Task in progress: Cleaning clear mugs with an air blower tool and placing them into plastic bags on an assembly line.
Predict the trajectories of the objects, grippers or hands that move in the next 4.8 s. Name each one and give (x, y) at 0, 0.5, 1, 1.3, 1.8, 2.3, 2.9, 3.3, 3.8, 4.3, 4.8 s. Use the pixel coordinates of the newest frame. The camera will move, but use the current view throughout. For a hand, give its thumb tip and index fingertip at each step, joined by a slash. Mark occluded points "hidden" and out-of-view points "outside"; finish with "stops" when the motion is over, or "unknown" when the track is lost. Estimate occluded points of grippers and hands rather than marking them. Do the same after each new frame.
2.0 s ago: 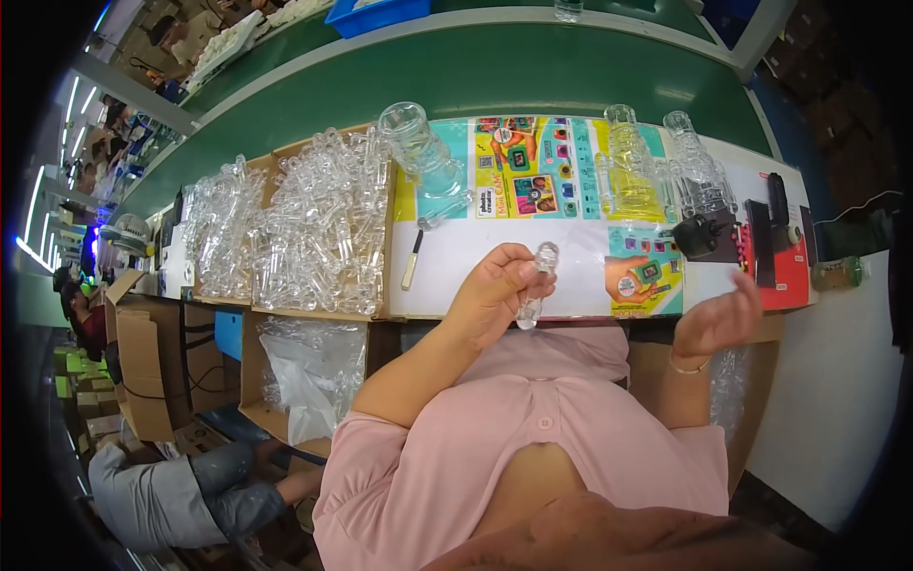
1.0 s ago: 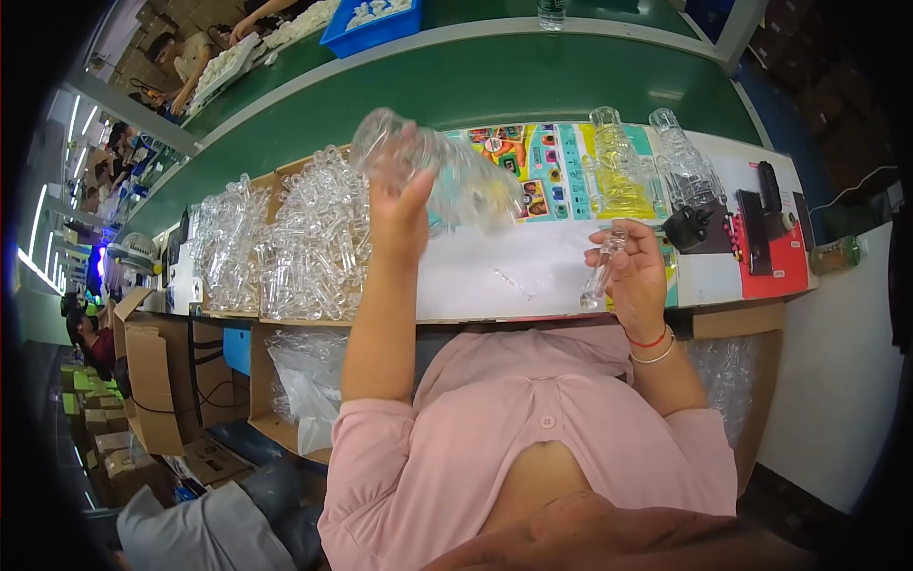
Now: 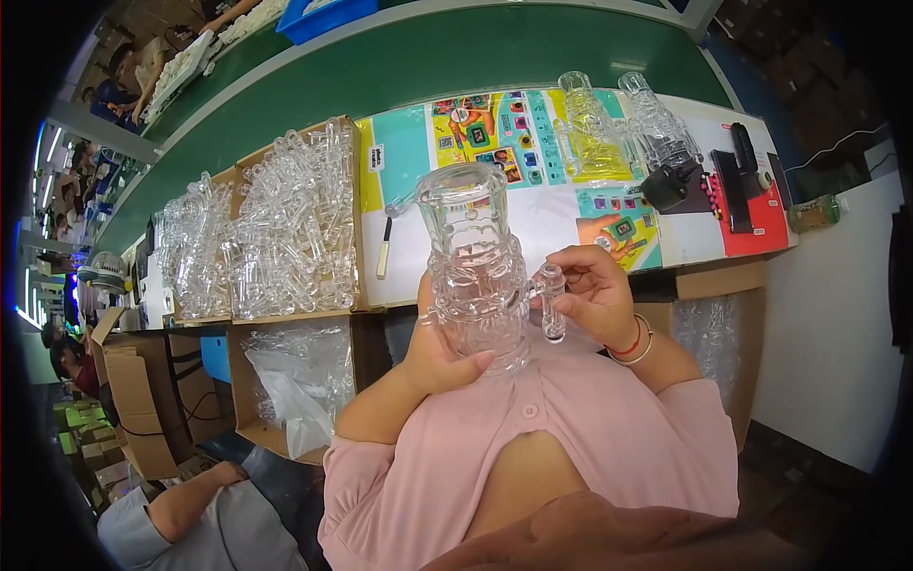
clear plastic mug-shaped body: (475, 271) (487, 281) (564, 403) (457, 261) (393, 276) (396, 280) (366, 270) (418, 257) (450, 279) (538, 405) (488, 154)
small clear plastic handle piece: (552, 303) (546, 316) (534, 305) (528, 299) (461, 239) (412, 273) (359, 313) (388, 307) (417, 326) hidden hidden
small clear plastic handle piece: (407, 201) (407, 201) (407, 201) (407, 201) (407, 201) (407, 201) (427, 185) (501, 256) (526, 289) (535, 223) (540, 186)
left hand: (491, 354)/(457, 257) (505, 359)/(473, 258) (519, 417)/(543, 357) (484, 333)/(464, 256) (457, 336)/(406, 260) (382, 330)/(363, 242) (370, 305)/(343, 250) (434, 314)/(389, 235) (469, 340)/(433, 254) (506, 410)/(526, 401) (487, 157)/(456, 134)
right hand: (557, 308)/(553, 258) (571, 312)/(558, 249) (578, 393)/(541, 359) (529, 178)/(473, 195) (478, 339)/(480, 280) (482, 321)/(436, 263) (446, 194)/(438, 172) (505, 267)/(491, 231) (538, 307)/(502, 232) (587, 417)/(514, 389) (666, 238)/(651, 210)

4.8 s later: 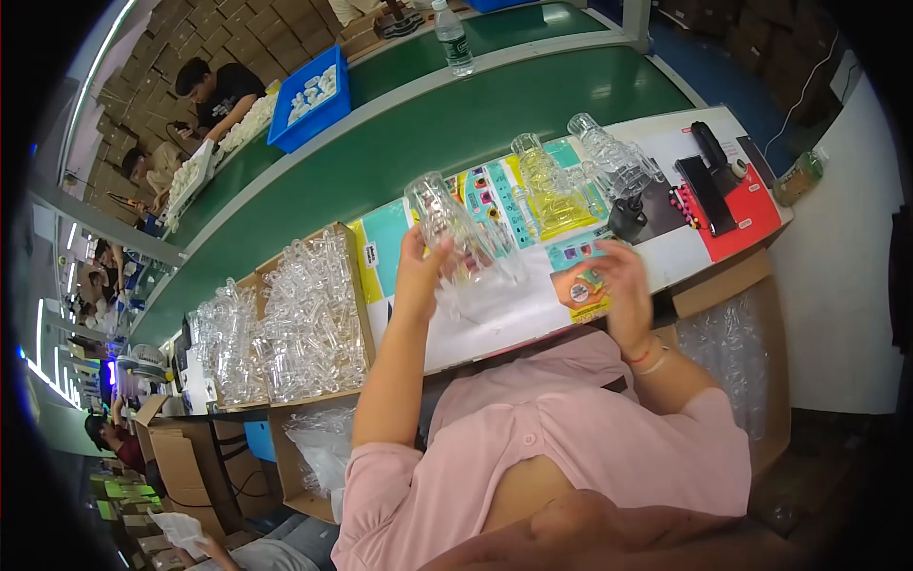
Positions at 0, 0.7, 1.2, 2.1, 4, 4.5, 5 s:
clear plastic mug-shaped body: (456, 236) (473, 188) stops
clear plastic mug-shaped body: hidden hidden hidden hidden (343, 265) (339, 245) (339, 245)
clear plastic mug-shaped body: hidden hidden hidden (694, 387) (252, 111) (187, 126) (119, 49)
clear plastic bag: hidden hidden hidden (695, 373) (243, 91) (192, 105) outside
clear plastic bag: hidden hidden hidden hidden (310, 150) (293, 150) (292, 146)
left hand: (453, 240)/(428, 223) (420, 184)/(418, 179) (373, 253)/(368, 240) (688, 369)/(676, 373) (395, 257)/(375, 215) (335, 189)/(275, 157) (335, 193)/(271, 148)
right hand: (624, 270)/(609, 247) (741, 404)/(754, 400) (715, 444)/(739, 430) (713, 377)/(689, 379) (265, 172)/(261, 84) (253, 169)/(244, 72) unknown

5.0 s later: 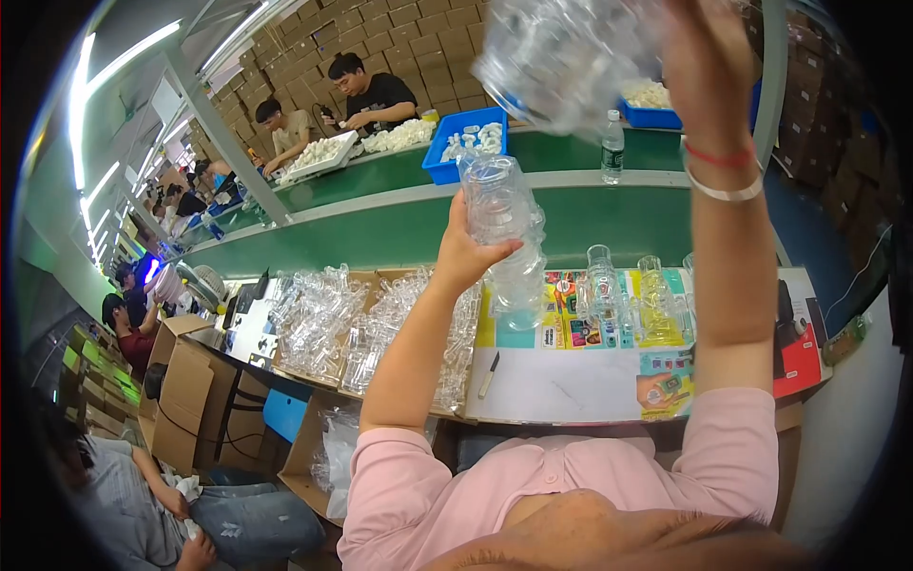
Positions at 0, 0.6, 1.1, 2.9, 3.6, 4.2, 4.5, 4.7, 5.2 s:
clear plastic mug-shaped body: (549, 64) (611, 331) (624, 331) stops
clear plastic mug-shaped body: (511, 257) (510, 250) (468, 164) (532, 367) stops
clear plastic mug-shaped body: (498, 200) (490, 192) (401, 111) (566, 167) (573, 191) (554, 231) (540, 257) (545, 413) (593, 429)
clear plastic bag: (571, 64) (614, 321) (634, 301) (630, 198) (632, 219) (618, 272) (604, 333) (615, 411) (654, 429)
clear plastic bag: (511, 250) (527, 234) (473, 157) (472, 310) (431, 318) (373, 463) (371, 488) stops
clear plastic bag: (498, 193) (489, 186) (385, 102) (554, 194) (576, 190) (571, 222) (534, 286) (523, 316) (633, 313)
left hand: (521, 248)/(475, 183) (507, 195)/(465, 143) (394, 88)/(354, 59) (389, 283)/(371, 265) (388, 273)/(376, 281) (381, 472)/(372, 465) (404, 399)/(408, 349) (532, 424)/(553, 332) (578, 466)/(593, 365)
right hand: outside (621, 340)/(629, 308) (682, 258)/(670, 244) (584, 56)/(615, 19) (627, 70)/(620, 56) (585, 138)/(600, 85) (587, 233)/(543, 181) (566, 308)/(517, 271) (686, 275)/(656, 270)

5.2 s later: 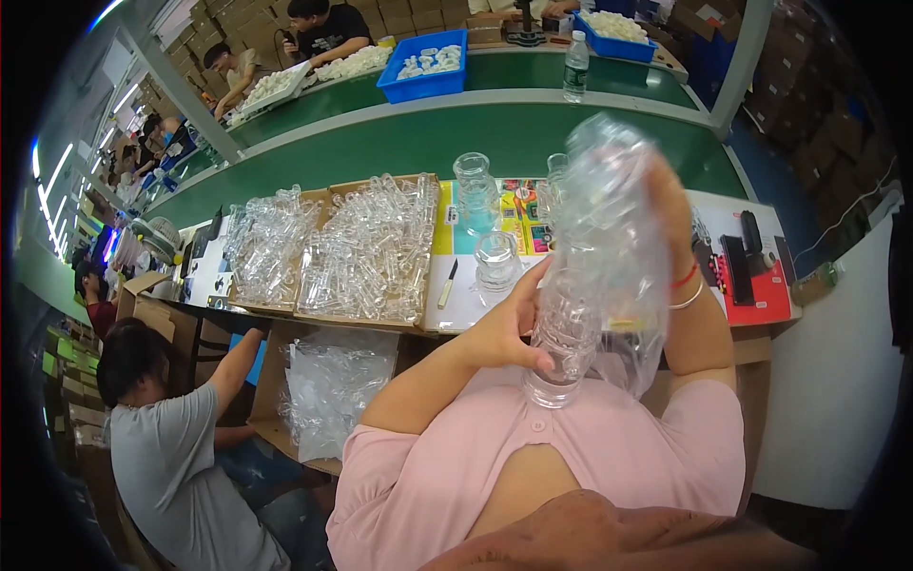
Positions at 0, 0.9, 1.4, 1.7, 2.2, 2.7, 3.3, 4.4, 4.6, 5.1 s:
clear plastic mug-shaped body: (568, 328) (564, 280) (575, 276) (603, 194) (523, 213) (530, 222) stops
clear plastic bag: (635, 328) (654, 333) (648, 339) (654, 284) (622, 287) (609, 269) hidden hidden hidden hidden
clear plastic bag: (606, 200) (646, 301) (634, 321) (638, 258) (576, 265) (569, 224) hidden hidden hidden hidden
left hand: (554, 369)/(563, 263) (576, 337)/(541, 255) (573, 324)/(542, 248) (477, 488)/(533, 446) (401, 510)/(462, 507) (443, 482)/(478, 454) (335, 373)/(322, 357) (245, 299)/(240, 296) (259, 285)/(253, 287) (284, 286)/(273, 285)
right hand: (662, 164)/(630, 157) (660, 287)/(635, 249) (597, 290)/(601, 227) (621, 186)/(628, 150) (527, 215)/(530, 178) (549, 178)/(554, 163) (542, 368)/(522, 349) (575, 353)/(563, 339) (595, 353)/(587, 338) (616, 340)/(613, 329)

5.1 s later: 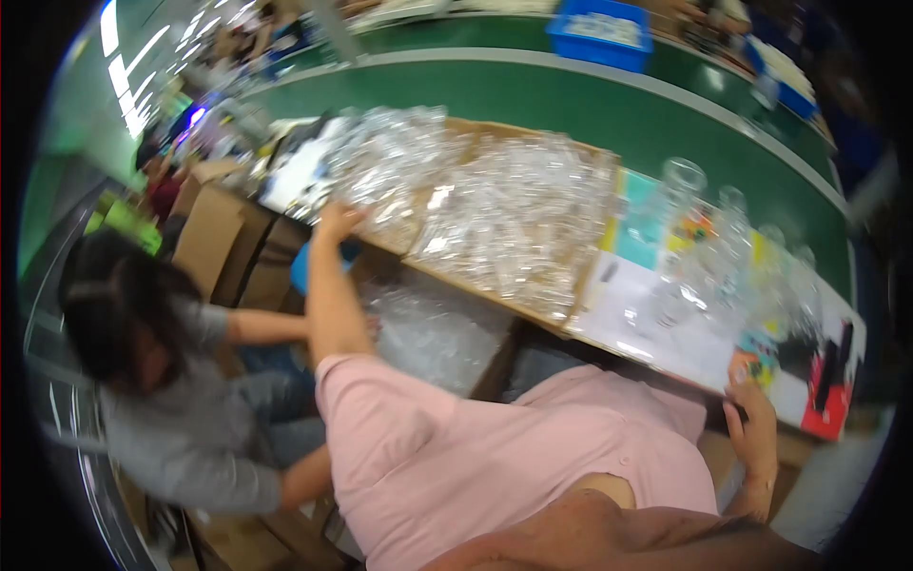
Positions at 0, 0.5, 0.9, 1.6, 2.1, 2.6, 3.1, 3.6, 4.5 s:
small clear plastic handle piece: hidden (337, 206) (689, 356) (657, 389) (716, 349) (730, 351) (728, 355) (726, 355) (710, 367)
black squeeze bottle with nozzle: (796, 357) (796, 357) (792, 342) (798, 380) (808, 362) (796, 388) (786, 393) (783, 390) (768, 436)
left hand: (383, 215)/(369, 210) (445, 330)/(461, 319) (672, 356)/(671, 320) (652, 410)/(671, 371) (702, 366)/(711, 350) (708, 378)/(711, 344) (701, 385)/(707, 354) (697, 382)/(708, 354) (691, 382)/(708, 351)
right hand: (734, 405)/(736, 393) (811, 381)/(829, 381) (779, 345)/(789, 345) (798, 408)/(809, 375) (840, 361)/(829, 332) (816, 399)/(821, 356) (795, 403)/(811, 365) (793, 397)/(806, 361) (746, 449)/(798, 424)

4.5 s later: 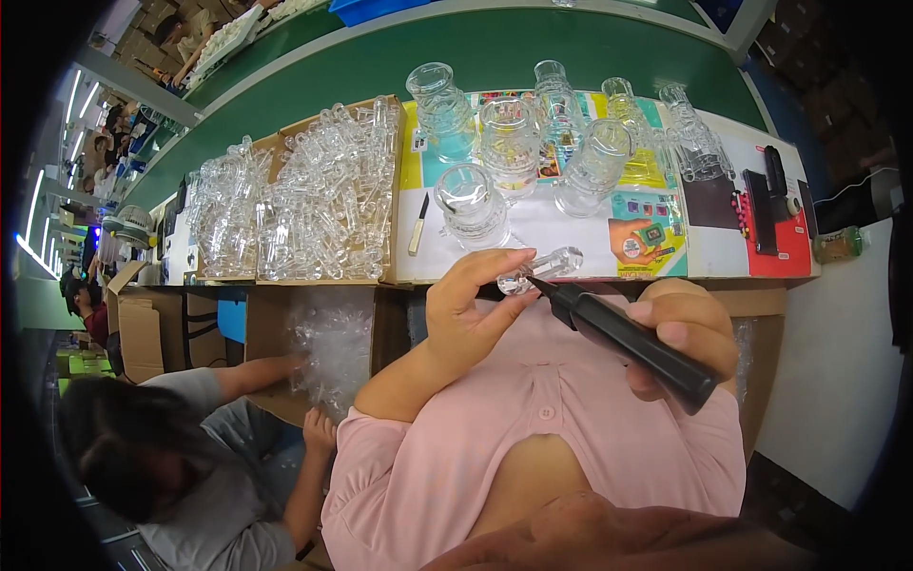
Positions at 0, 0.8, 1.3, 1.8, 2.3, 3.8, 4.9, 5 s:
small clear plastic handle piece: (539, 271) (523, 290) (534, 290) (533, 277) (415, 276) (372, 225) (538, 265) (538, 266)
black squeeze bottle with nozzle: (635, 347) (626, 370) (627, 367) (660, 278) (701, 231) (696, 236) (623, 338) (623, 338)
left hand: (526, 295)/(520, 256) (526, 314)/(511, 268) (522, 309)/(505, 266) (527, 303)/(503, 266) (419, 293)/(391, 294) (379, 215)/(357, 203) (521, 308)/(497, 276) (521, 308)/(496, 276)
right hand: (607, 369)/(664, 328) (610, 405)/(661, 378) (611, 408)/(658, 374) (682, 290)/(683, 231) (728, 219)/(710, 214) (725, 214)/(707, 197) (613, 361)/(665, 303) (613, 361)/(664, 303)

